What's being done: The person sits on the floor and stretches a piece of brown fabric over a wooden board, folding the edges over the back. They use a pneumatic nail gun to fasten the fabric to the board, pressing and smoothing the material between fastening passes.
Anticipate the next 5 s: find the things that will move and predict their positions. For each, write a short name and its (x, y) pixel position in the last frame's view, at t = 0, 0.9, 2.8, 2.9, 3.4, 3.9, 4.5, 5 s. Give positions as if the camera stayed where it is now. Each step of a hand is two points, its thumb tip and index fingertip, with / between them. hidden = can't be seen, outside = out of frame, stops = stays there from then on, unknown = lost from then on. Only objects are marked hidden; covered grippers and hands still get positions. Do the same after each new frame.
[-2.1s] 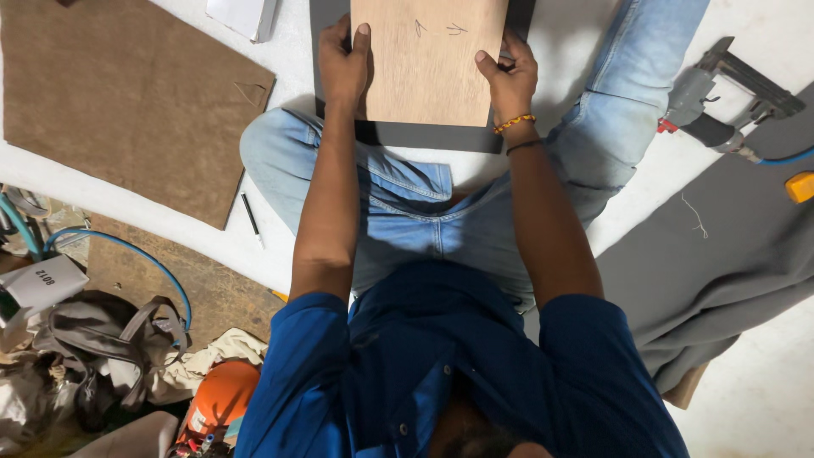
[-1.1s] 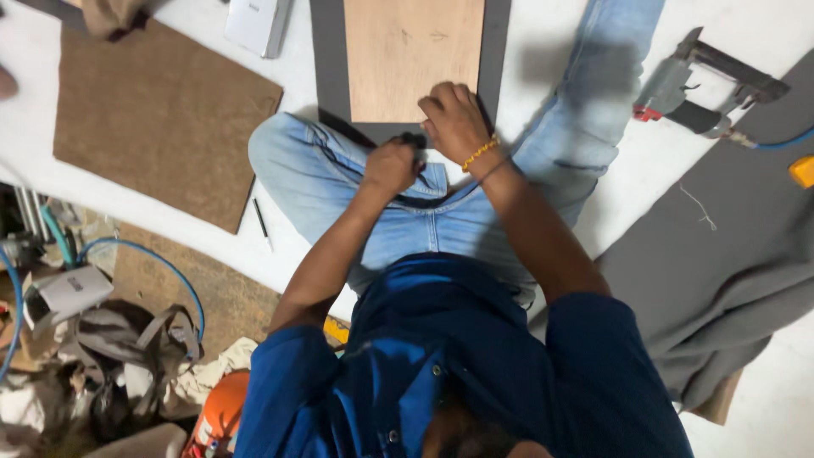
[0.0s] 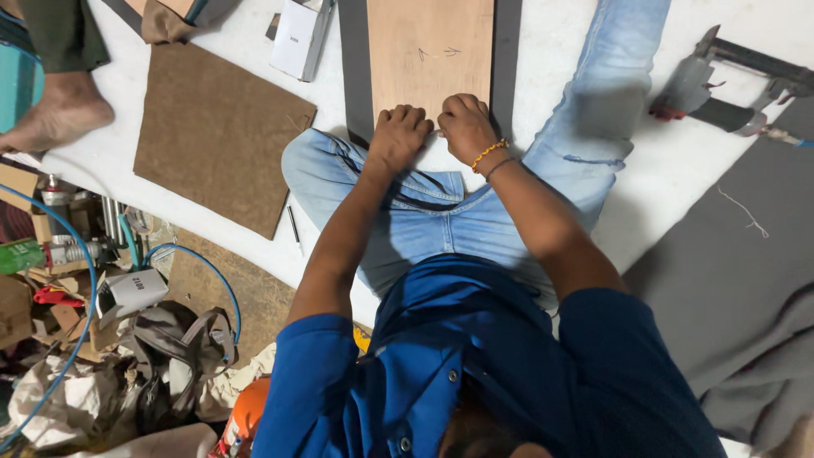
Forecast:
wooden board with teal foam: (430, 57) (429, 90) (433, 87) (433, 89) (421, 85) (428, 86) (430, 67) (439, 65)
brown fabric with gray backing: (430, 61) (443, 122) (447, 102) (449, 103) (452, 94) (465, 86) (479, 62) (486, 58)
gray and red pneumatic nail gun: (725, 87) (725, 87) (725, 87) (725, 87) (737, 116) (671, 24) (424, 118) (442, 110)
left hand: (424, 134)/(427, 123) (428, 196)/(427, 195) (439, 136)/(412, 79) (439, 137)/(413, 80) (442, 134)/(416, 76) (448, 125)/(423, 71) (464, 126)/(447, 67) (478, 126)/(457, 64)
right hand: (442, 132)/(444, 127) (451, 197)/(461, 193) (568, 100)/(571, 95) (732, 92)/(756, 95) (732, 152)/(754, 132) (800, 53)/(778, 19) (525, 105)/(487, 111) (536, 100)/(497, 107)

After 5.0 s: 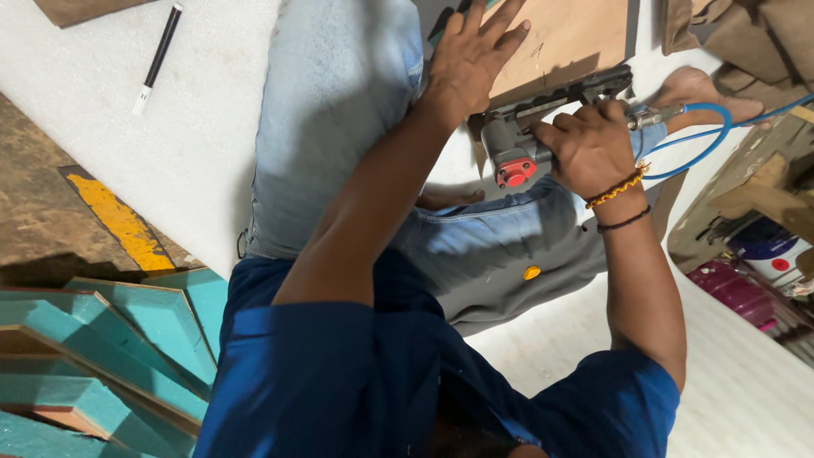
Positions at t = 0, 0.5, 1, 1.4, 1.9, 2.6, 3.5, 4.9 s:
wooden board with teal foam: (547, 45) (549, 42) (539, 54) (541, 21) (526, 52) (526, 52) (508, 68) (482, 62)
brown fabric with gray backing: (537, 48) (540, 48) (517, 52) outside (474, 3) (495, 28) (485, 59) (465, 34)
gray and red pneumatic nail gun: (547, 127) (542, 123) (653, 190) (539, 209) (585, 233) (585, 233) hidden (540, 208)
left hand: (475, 92)/(524, 26) (478, 93)/(525, 23) (470, 81)/(512, 9) (464, 37)/outside outside outside (512, 15)/(520, 11) (497, 62)/outside
right hand: (558, 157)/(534, 129) (549, 138)/(526, 123) (631, 225)/(645, 213) (516, 207)/(524, 200) (568, 40)/(581, 26) outside (514, 43)/(524, 40) (503, 202)/(511, 201)

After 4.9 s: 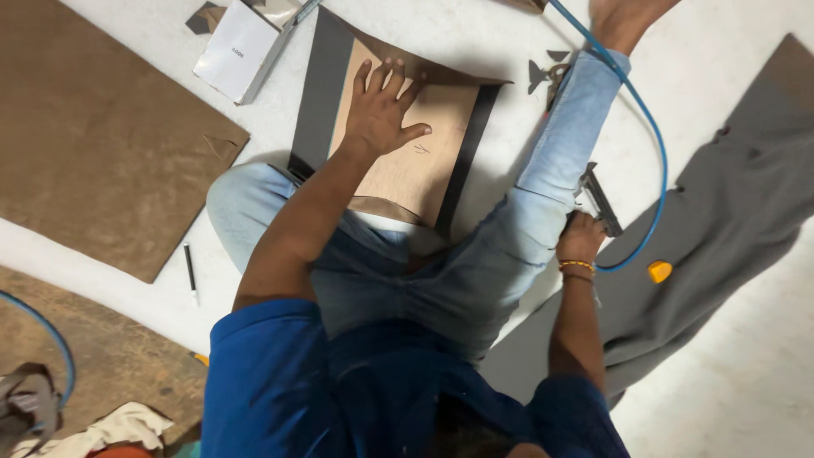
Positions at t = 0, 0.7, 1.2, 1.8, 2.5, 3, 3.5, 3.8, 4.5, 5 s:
wooden board with teal foam: (404, 146) (410, 141) (418, 146) (418, 144) (417, 150) (421, 134) (392, 127) stops
brown fabric with gray backing: (394, 134) (400, 134) (408, 143) (409, 140) (409, 143) (412, 127) (386, 121) (381, 117) (381, 125) (374, 124)
gray and red pneumatic nail gun: (593, 206) (490, 97) (443, 98) (443, 99) (442, 104) (660, 161) (595, 191) (598, 203) stops
left hand: (431, 132)/(421, 75) (446, 133)/(439, 77) (443, 117)/(443, 92) (435, 113)/(441, 84) (446, 125)/(446, 94) (446, 117)/(438, 75) (436, 141)/(439, 114) (431, 130)/(433, 98) (435, 140)/(441, 111) (429, 148)/(439, 120)
right hand: (568, 219)/(577, 213) (515, 87)/(516, 100) (473, 76)/(470, 96) (470, 70)/(467, 92) (459, 77)/(458, 98) (642, 191)/(686, 165) (596, 190)/(606, 184) (448, 130)/(469, 132) (459, 134)/(459, 138) (434, 143)/(439, 145)

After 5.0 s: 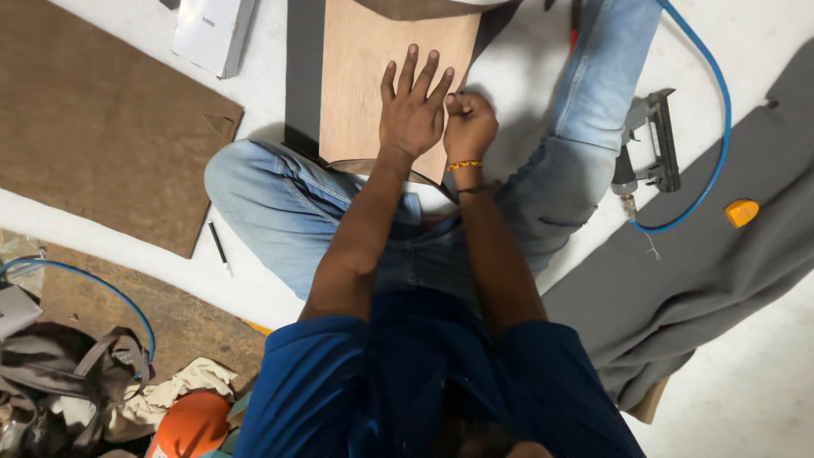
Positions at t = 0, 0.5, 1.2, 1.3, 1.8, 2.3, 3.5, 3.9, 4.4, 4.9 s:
wooden board with teal foam: (388, 87) (391, 84) (392, 90) (394, 89) (395, 91) (400, 91) (400, 89) (396, 84) (390, 78) (398, 74)
brown fabric with gray backing: (379, 83) (385, 78) (383, 91) (384, 89) (385, 90) (391, 94) (391, 92) (392, 81) (386, 74) (394, 65)
gray and red pneumatic nail gun: (645, 146) (645, 146) (649, 141) (650, 140) (684, 77) (516, 92) (570, 66) (717, 113) (664, 136) (676, 143)
left hand: (441, 102)/(450, 68) (456, 82)/(434, 21) (450, 89)/(466, 63) (451, 89)/(467, 64) (454, 93)/(471, 62) (462, 98)/(476, 67) (452, 94)/(473, 62) (316, 44)/(304, 35) (303, 49)/(292, 63) (341, 54)/(328, 57)
right hand: (447, 95)/(453, 97) (441, 126)/(440, 97) (623, 159)/(635, 148) (622, 164)/(636, 147) (672, 128)/(693, 122) (542, 114)/(542, 80) (594, 91)/(605, 51) (699, 137)/(717, 128) (640, 134)/(654, 122) (377, 43)/(381, 6)

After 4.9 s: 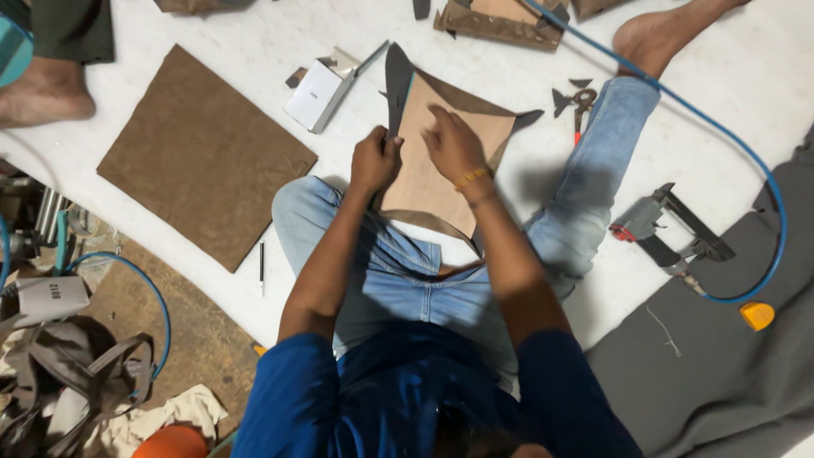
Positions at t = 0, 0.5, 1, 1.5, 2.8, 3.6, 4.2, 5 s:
wooden board with teal foam: (439, 159) (465, 159) (481, 163) (479, 162) (495, 193) (476, 194) (457, 185) (443, 155)
brown fabric with gray backing: (436, 153) (460, 155) (464, 157) (471, 164) (495, 193) (473, 193) (455, 184) (445, 150)
left hand: (399, 139)/(388, 142) (439, 150)/(431, 149) (448, 148)/(462, 147) (456, 129)/(459, 111) (463, 155)/(465, 132) (463, 151)/(469, 127) (467, 181)/(477, 141) (437, 139)/(465, 102)
right hand: (427, 134)/(433, 111) (513, 121)/(509, 124) (467, 201)/(490, 167) (468, 178)/(480, 153) (530, 176)/(514, 174) (499, 184)/(489, 174) (469, 177)/(463, 168) (619, 251)/(647, 248)

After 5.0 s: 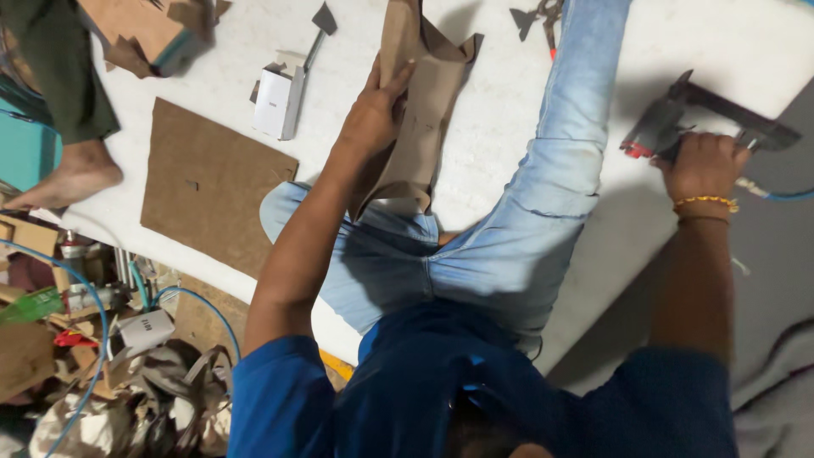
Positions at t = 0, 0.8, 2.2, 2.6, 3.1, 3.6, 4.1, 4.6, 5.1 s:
wooden board with teal foam: (410, 121) (346, 113) (398, 149) (410, 149) (415, 148) (415, 162) (398, 175) (392, 183) (391, 188)
brown fabric with gray backing: (410, 114) (344, 107) (401, 145) (409, 146) (412, 148) (414, 163) (397, 180) (392, 183) (391, 188)
gray and red pneumatic nail gun: (702, 125) (402, 53) (462, 82) stops
left hand: (399, 106)/(412, 57) (329, 94)/(296, 26) (408, 138)/(358, 91) (412, 150)/(369, 96) (397, 84)/(376, 45) (372, 97)/(383, 77) (392, 126)/(399, 79) (372, 107)/(397, 79) (361, 131)/(374, 106)
right hand: (656, 164)/(691, 151) (407, 87)/(413, 60) (418, 72)/(417, 80) (398, 16)/(401, 42) (409, 56)/(406, 58) (406, 57)/(401, 81) (422, 126)/(435, 115) (419, 154)/(433, 139) (412, 124)/(398, 136)

